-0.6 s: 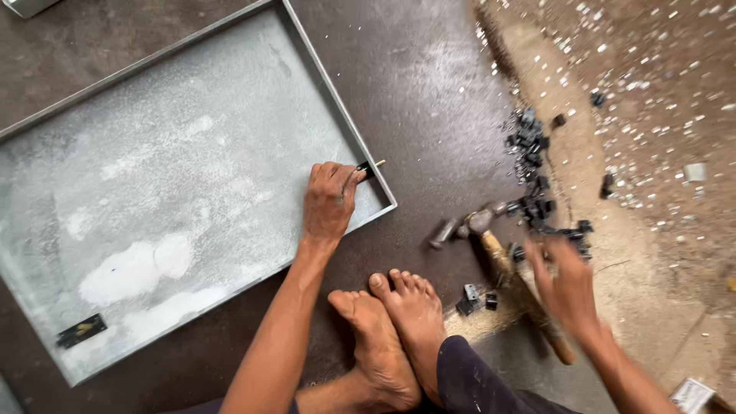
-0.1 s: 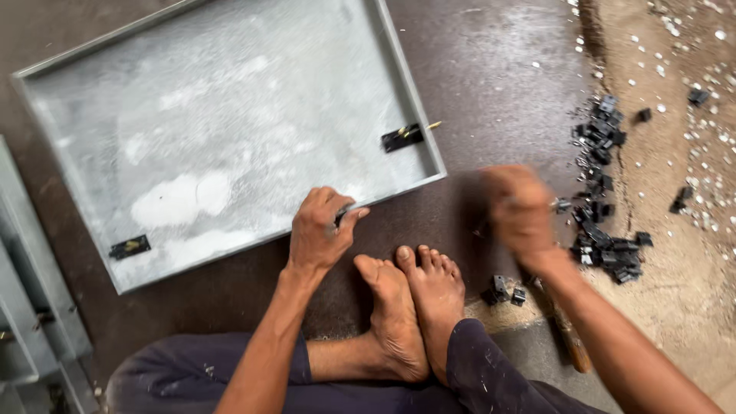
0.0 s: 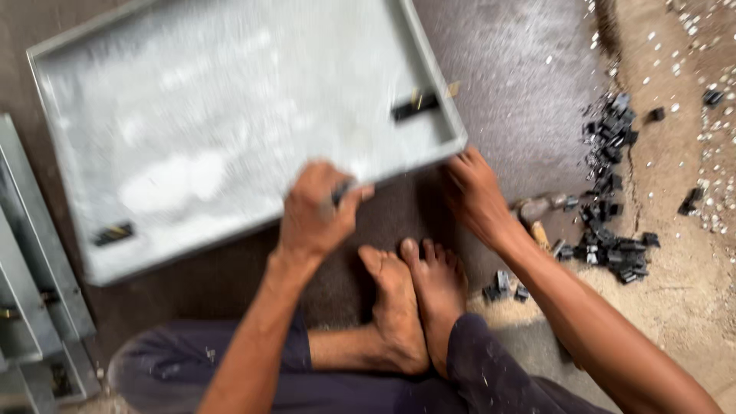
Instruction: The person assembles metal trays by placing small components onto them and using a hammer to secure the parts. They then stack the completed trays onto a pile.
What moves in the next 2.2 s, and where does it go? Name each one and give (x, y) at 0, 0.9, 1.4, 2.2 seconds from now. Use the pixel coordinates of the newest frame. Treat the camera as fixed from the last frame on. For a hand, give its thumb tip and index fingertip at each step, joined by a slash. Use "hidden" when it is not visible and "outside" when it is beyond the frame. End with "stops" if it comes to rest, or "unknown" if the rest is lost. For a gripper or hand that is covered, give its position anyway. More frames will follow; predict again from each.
gray metal tray: (241, 121) (225, 130) (224, 137) (230, 138)
wooden-handled hammer: (545, 251) (511, 268) (383, 194) (374, 188)
thin metal punch: (338, 194) (359, 197) (368, 197) hidden
left hand: (369, 188)/(349, 185) (371, 192)/(364, 186) (375, 194)/(370, 189) (380, 198)/(375, 191)
right hand: (450, 175)/(443, 160) (558, 315)/(568, 309) (474, 239)/(475, 258) (470, 240)/(476, 262)

